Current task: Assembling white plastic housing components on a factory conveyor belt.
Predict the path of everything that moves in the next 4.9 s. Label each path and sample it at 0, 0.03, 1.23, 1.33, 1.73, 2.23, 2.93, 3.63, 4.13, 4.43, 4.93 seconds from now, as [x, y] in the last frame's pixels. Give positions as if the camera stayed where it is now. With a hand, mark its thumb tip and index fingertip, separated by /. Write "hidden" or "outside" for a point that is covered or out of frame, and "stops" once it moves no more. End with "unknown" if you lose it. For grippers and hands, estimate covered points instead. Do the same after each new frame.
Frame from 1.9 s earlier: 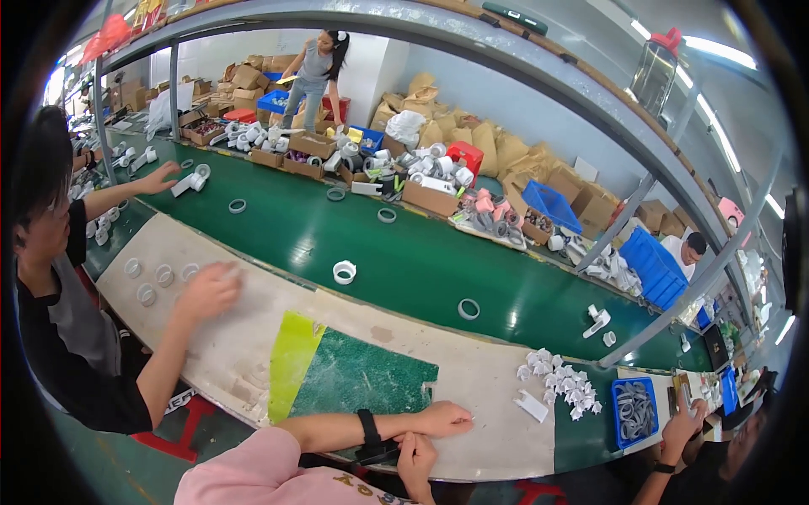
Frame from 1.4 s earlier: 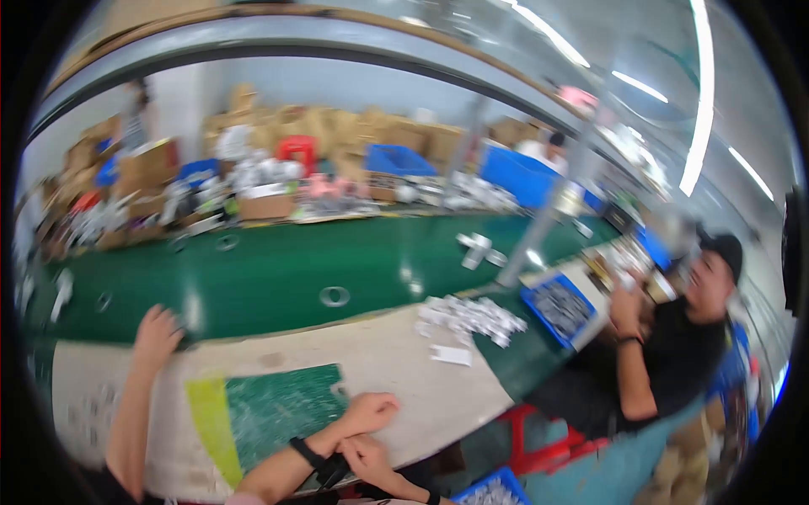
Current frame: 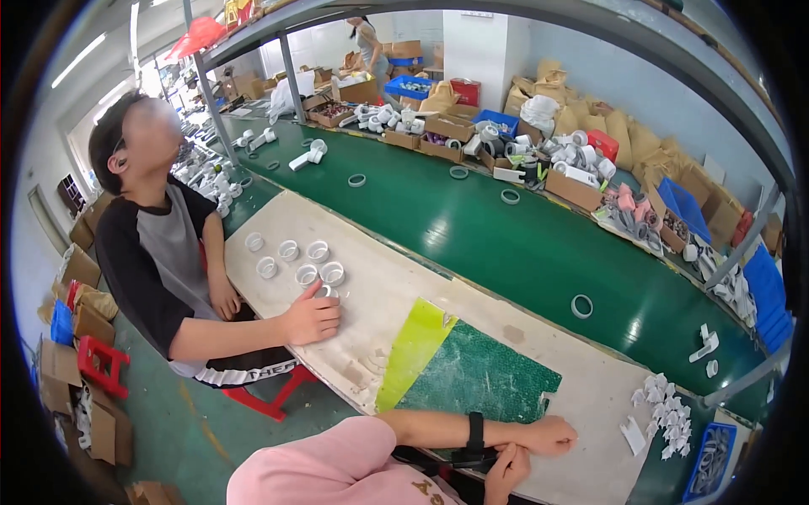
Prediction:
white plastic housing with handle: [705, 343] [705, 343] [705, 343] [705, 343] [705, 343] [705, 343] [705, 343] [695, 333] [640, 382] [605, 426] [593, 420]
left hand: [568, 448]/[566, 448] [570, 447]/[568, 447] [575, 448]/[570, 447] [578, 454]/[572, 454] [571, 450]/[562, 447] [573, 448]/[569, 451] [570, 450]/[569, 451] [568, 453]/[568, 452] [589, 402]/[595, 392] [594, 414]/[621, 391] [580, 422]/[597, 399]
right hand: [513, 446]/[504, 448] [514, 446]/[503, 449] [515, 446]/[511, 445] [514, 452]/[509, 454] [506, 445]/[503, 446] [510, 447]/[505, 450] [603, 420]/[598, 420] [673, 347]/[675, 349] [658, 430]/[648, 427] [607, 473]/[597, 472] [613, 448]/[608, 444]

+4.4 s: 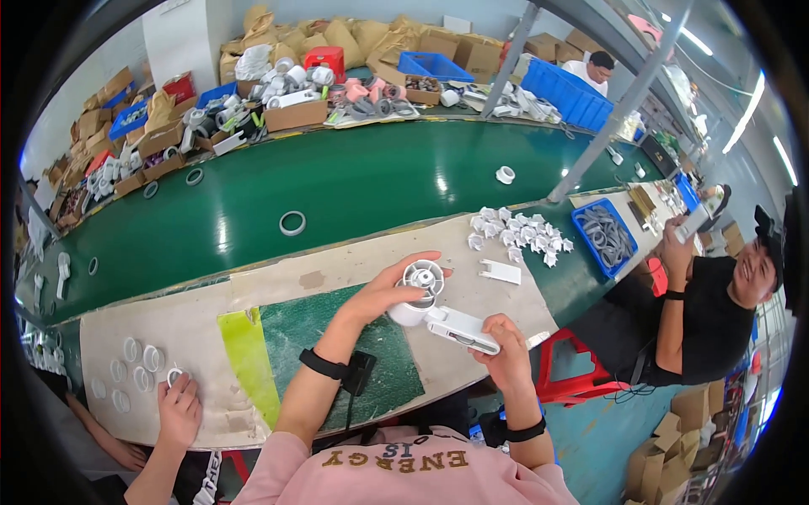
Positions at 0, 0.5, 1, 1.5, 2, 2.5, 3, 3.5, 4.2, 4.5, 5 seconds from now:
white plastic housing with handle: [434, 311] [412, 314] [410, 310] [410, 305] [422, 308] [432, 306] [445, 304] [437, 296] [451, 304] [442, 300] [350, 211]
small white plastic impeller: hidden hidden [513, 251] [481, 285] [440, 304] [449, 304] hidden hidden hidden hidden hidden
left hand: [426, 296]/[439, 255] [423, 309]/[422, 279] [429, 304]/[415, 284] [419, 311]/[415, 267] [428, 321]/[434, 284] [436, 320]/[441, 283] [441, 307]/[444, 280] [435, 300]/[437, 272] [447, 306]/[454, 280] [441, 304]/[445, 275] [417, 289]/[405, 249]
right hand: [495, 324]/[487, 330] [485, 295]/[479, 294] [507, 258]/[520, 252] [471, 295]/[484, 281] [434, 313]/[442, 294] [443, 314]/[449, 290] [437, 305]/[456, 282] [437, 294]/[448, 272] [443, 303]/[458, 295] [438, 298]/[453, 294] [359, 196]/[362, 209]

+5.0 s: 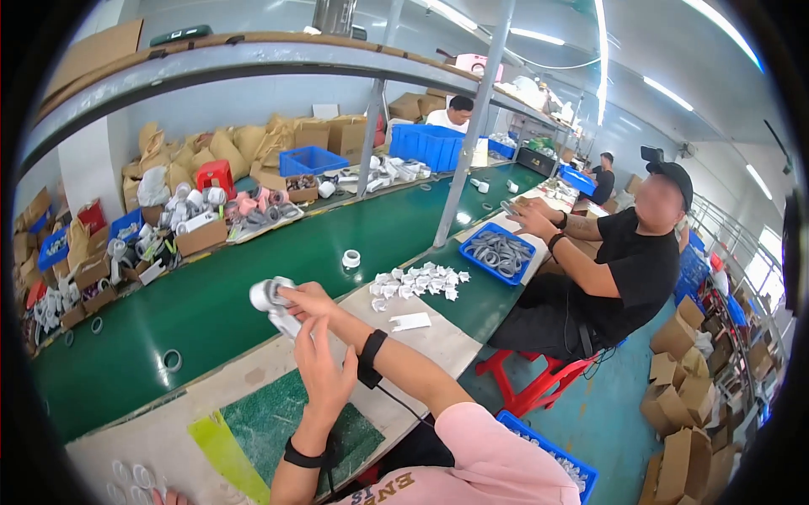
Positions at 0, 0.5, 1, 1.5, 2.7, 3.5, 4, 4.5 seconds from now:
left hand: [347, 349]/[325, 318] [370, 361]/[367, 355] [360, 358]/[363, 355] [368, 359]/[370, 357] stops
right hand: [281, 291]/[286, 302] [382, 384]/[377, 383] [383, 384]/[379, 383] [387, 382]/[381, 380] stops

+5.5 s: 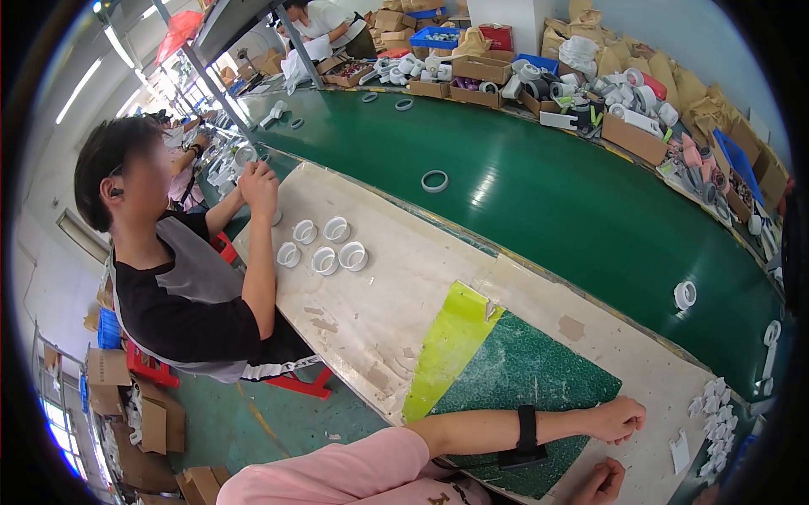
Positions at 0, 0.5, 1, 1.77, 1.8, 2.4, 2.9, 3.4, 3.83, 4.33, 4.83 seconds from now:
left hand: [631, 425]/[632, 430] [630, 425]/[633, 430] [630, 424]/[634, 429] [631, 425]/[634, 429] [631, 425]/[634, 429] [631, 425]/[635, 429] [631, 425]/[634, 428] [631, 423]/[634, 428] [637, 424]/[633, 431] [639, 436]/[631, 435] [644, 439]/[614, 434]

